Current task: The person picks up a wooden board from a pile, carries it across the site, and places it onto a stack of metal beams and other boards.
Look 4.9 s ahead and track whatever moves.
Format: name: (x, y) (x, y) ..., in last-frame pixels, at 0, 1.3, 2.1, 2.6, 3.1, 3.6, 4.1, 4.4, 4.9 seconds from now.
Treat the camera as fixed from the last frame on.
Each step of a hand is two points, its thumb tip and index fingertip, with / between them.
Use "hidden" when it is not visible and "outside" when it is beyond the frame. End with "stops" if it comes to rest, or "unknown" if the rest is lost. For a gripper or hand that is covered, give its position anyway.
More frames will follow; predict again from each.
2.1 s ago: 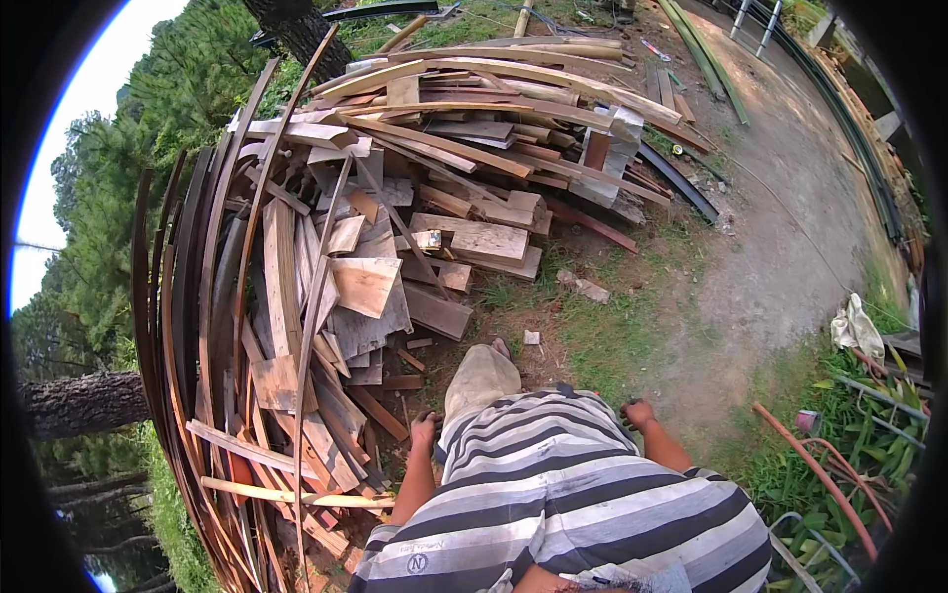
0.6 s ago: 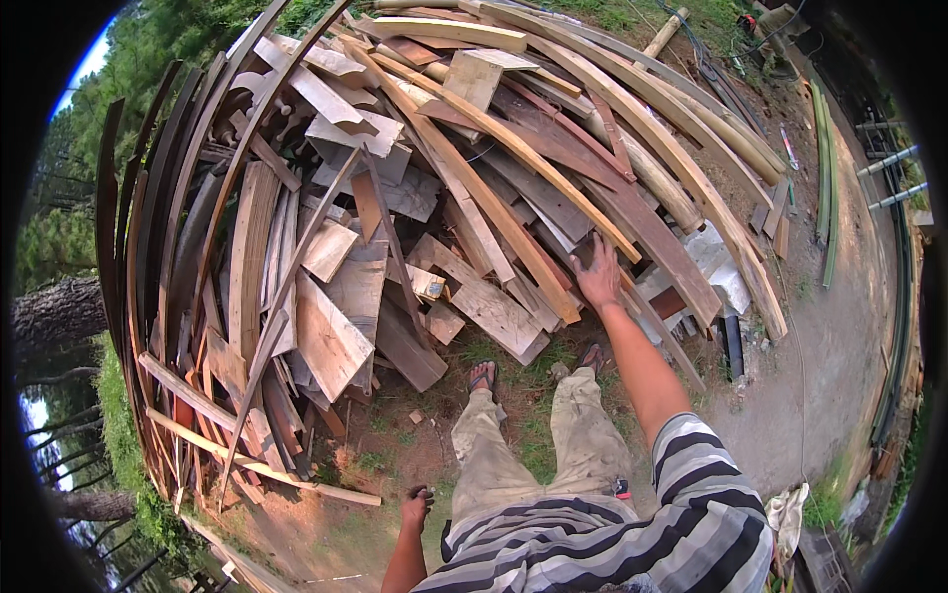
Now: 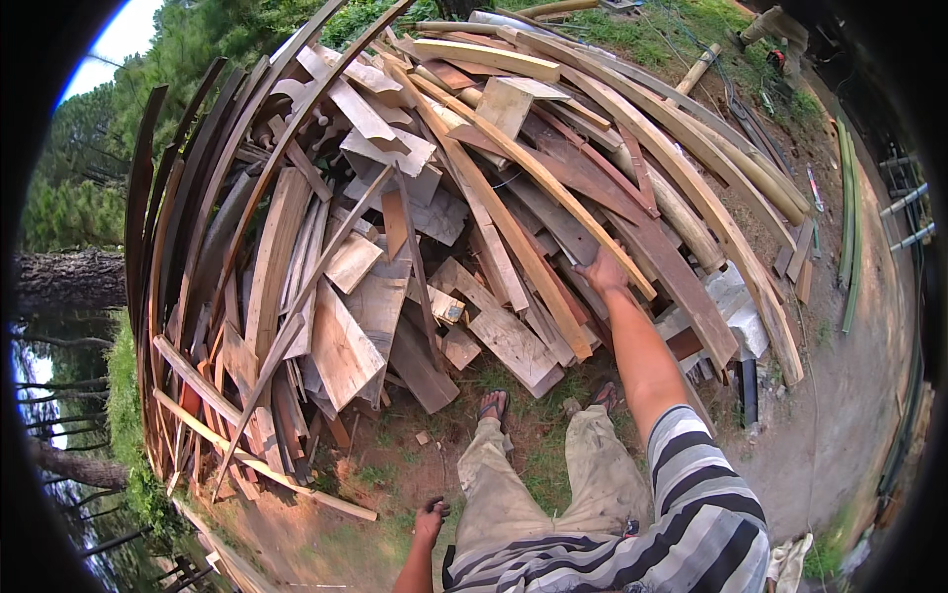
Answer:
dark brown grooved wooden board: (554, 219) (559, 228) (531, 220) (517, 204) (513, 210) (535, 219) (564, 53) (539, 120) (628, 271)
left hand: (441, 502)/(443, 496) (523, 387)/(526, 378) (546, 248)/(542, 256) (534, 251)/(532, 260) (543, 259)/(535, 267) (554, 276)/(552, 277) (604, 55)/(605, 63) (619, 177)/(622, 168) (683, 419)/(675, 413)
right hand: (575, 268)/(602, 244) (623, 438)/(634, 426) (646, 485)/(648, 484) (637, 480)/(640, 477) (646, 472)/(646, 470) (650, 499)/(649, 495) (663, 484)/(663, 480) (674, 460)/(673, 455) (726, 413)/(702, 414)

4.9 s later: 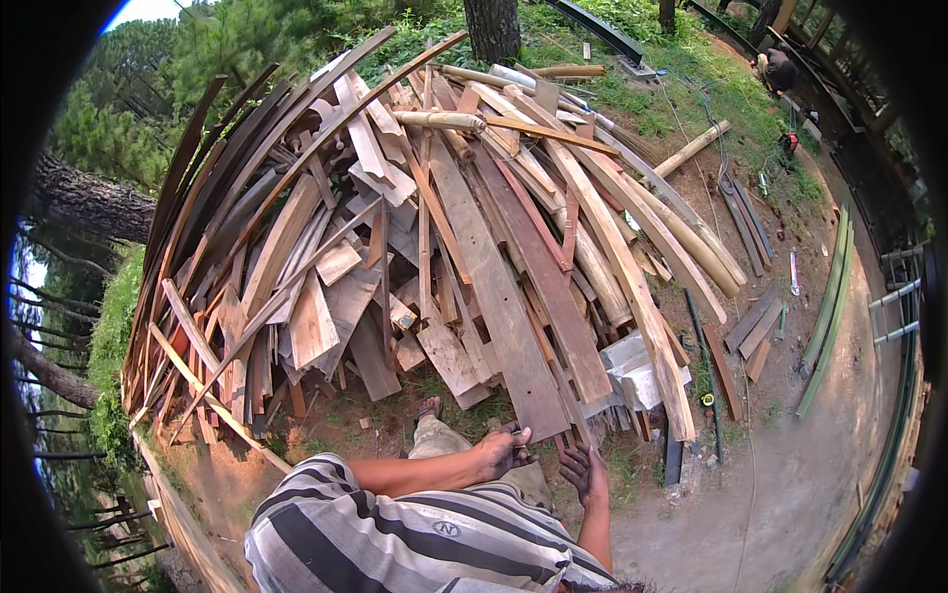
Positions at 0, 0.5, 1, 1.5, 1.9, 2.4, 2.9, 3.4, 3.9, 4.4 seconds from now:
dark brown grooved wooden board: (501, 304) (495, 343) (543, 468) outside outside outside outside (819, 584) (851, 547) (873, 519)
left hand: (530, 427)/(530, 424) (504, 480)/(509, 473) (477, 494)/(472, 482) (532, 547)/(543, 547) (608, 586)/(609, 589) (698, 584)/(698, 582) (796, 578)/(793, 576) (827, 564)/(827, 563) (858, 528)/(857, 526) (874, 506)/(871, 507)
right hand: (593, 445)/(577, 443) (510, 428)/(495, 433) outside/(586, 573) outside outside outside outside outside (824, 591)/(830, 580) unknown

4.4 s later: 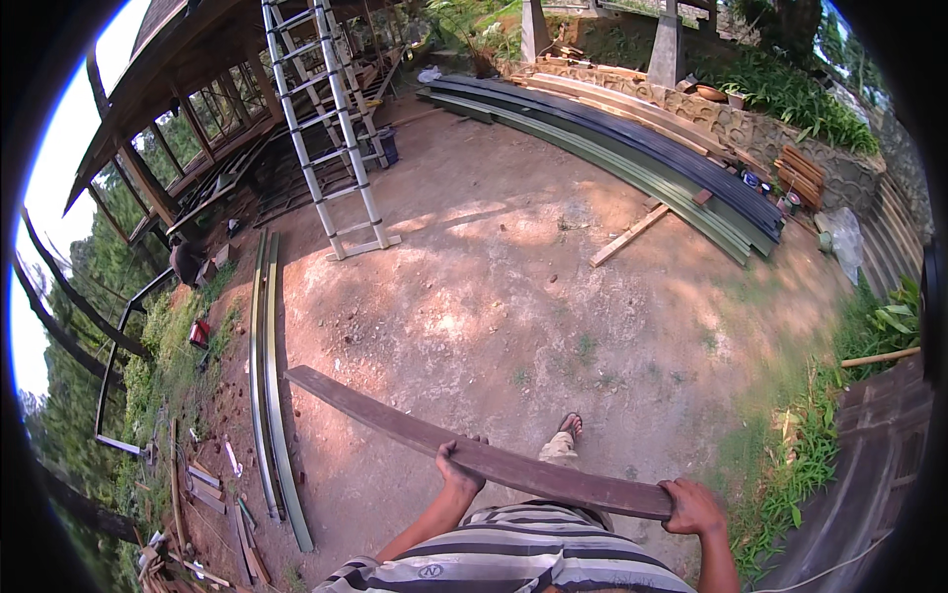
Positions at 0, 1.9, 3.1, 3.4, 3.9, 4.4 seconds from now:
dark brown grooved wooden board: (481, 460) (482, 112) (432, 67) (415, 59) (413, 57) (406, 66)
left hand: (451, 442)/(469, 436) (480, 110)/(484, 113) (447, 67)/(446, 69) (441, 71)/(440, 72) (415, 59)/(417, 60) (375, 49)/(365, 49)
right hand: (669, 521)/(665, 487) (557, 113)/(554, 109) (440, 55)/(441, 51) (418, 56)/(421, 49) (420, 61)/(419, 55) (411, 68)/(404, 63)

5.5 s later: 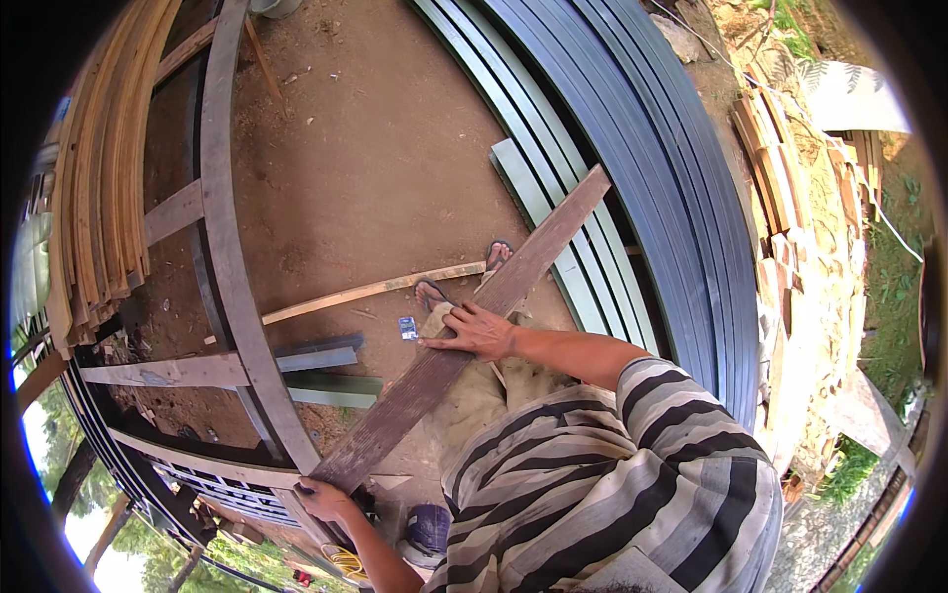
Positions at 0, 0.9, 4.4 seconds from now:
dark brown grooved wooden board: (449, 356) (456, 301) (450, 259)
left hand: (300, 476)/(295, 485) (346, 407)/(352, 416) (324, 350)/(321, 355)
right hand: (473, 350)/(425, 342) (462, 311)/(428, 305) (452, 268)/(421, 255)

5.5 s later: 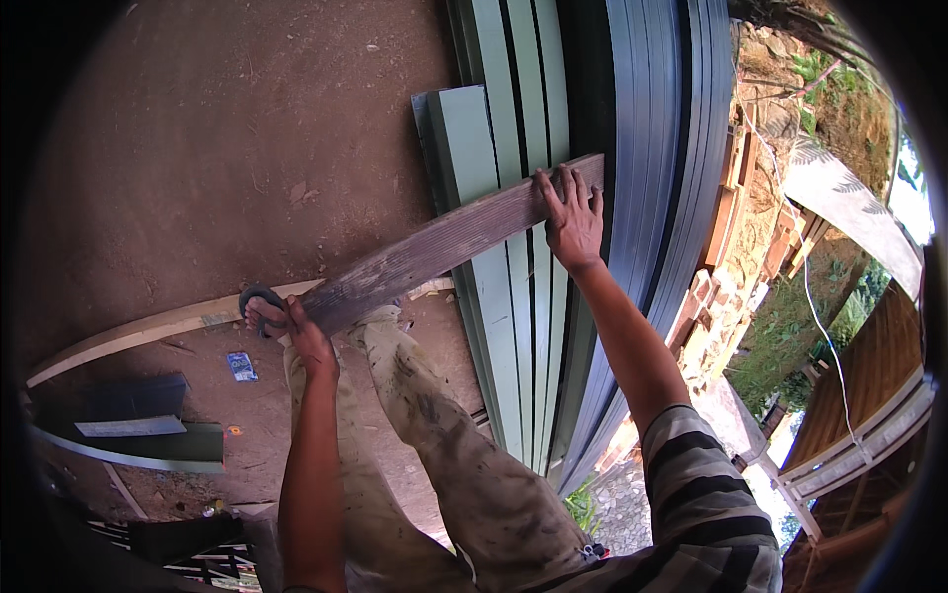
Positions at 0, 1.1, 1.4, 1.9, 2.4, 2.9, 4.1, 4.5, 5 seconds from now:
dark brown grooved wooden board: (444, 243) (556, 203) (556, 203) (532, 159) (543, 164) stops
bunch of long dark blue metal beams: (667, 185) (667, 185) (667, 185) (667, 185) (667, 185) (667, 185) (667, 203) (662, 201) (675, 164)
left hand: (290, 297)/(285, 297) (289, 350)/(274, 324) (214, 367)/(201, 334) (297, 187)/(308, 145) (620, 47)/(630, 43) outside outside outside outside
right hand: (562, 211)/(542, 168) (485, 333)/(492, 320) (506, 237)/(528, 246) (486, 174)/(502, 186) (640, 209)/(649, 224) (639, 208)/(641, 225) (649, 215)/(645, 234) (648, 214)/(644, 233) (628, 212)/(628, 227)

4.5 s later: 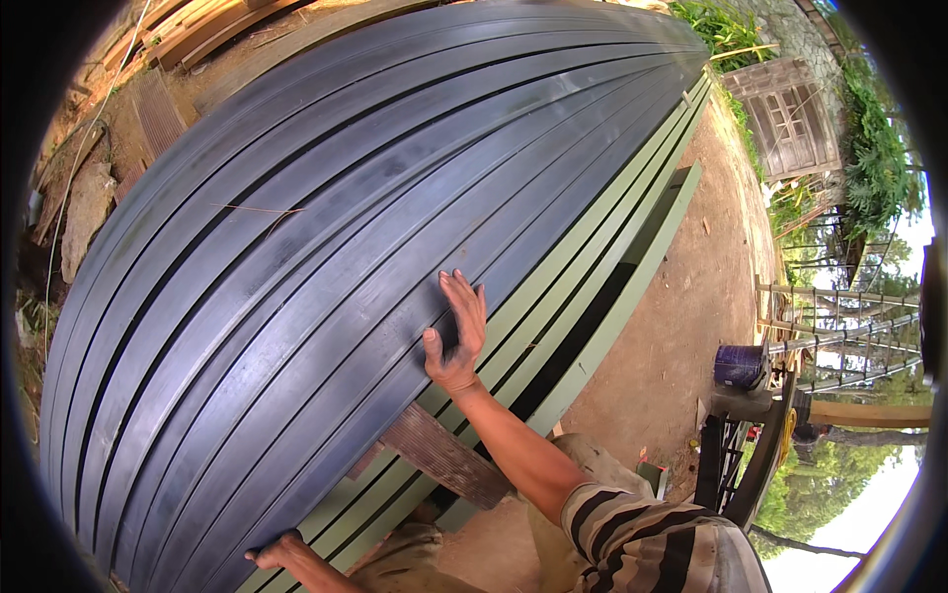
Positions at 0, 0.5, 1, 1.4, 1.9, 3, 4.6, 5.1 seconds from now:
bunch of long dark blue metal beams: (355, 230) (280, 253) (318, 243) (316, 258) (384, 234) (425, 252) (297, 321) (450, 169)
left hand: (247, 553)/(248, 531) (216, 552)/(219, 569) (139, 201)/(118, 199) (131, 208)/(113, 226) (145, 287)/(124, 295) (225, 394)/(219, 405) (312, 523)/(273, 507) outside/(534, 588)
right hand: (423, 325)/(444, 281) (416, 298)/(431, 266) (415, 298)/(431, 264) (412, 298)/(454, 251) (476, 406)/(503, 371) (489, 395)/(514, 359) (566, 476)/(566, 456) (619, 541)/(595, 523)

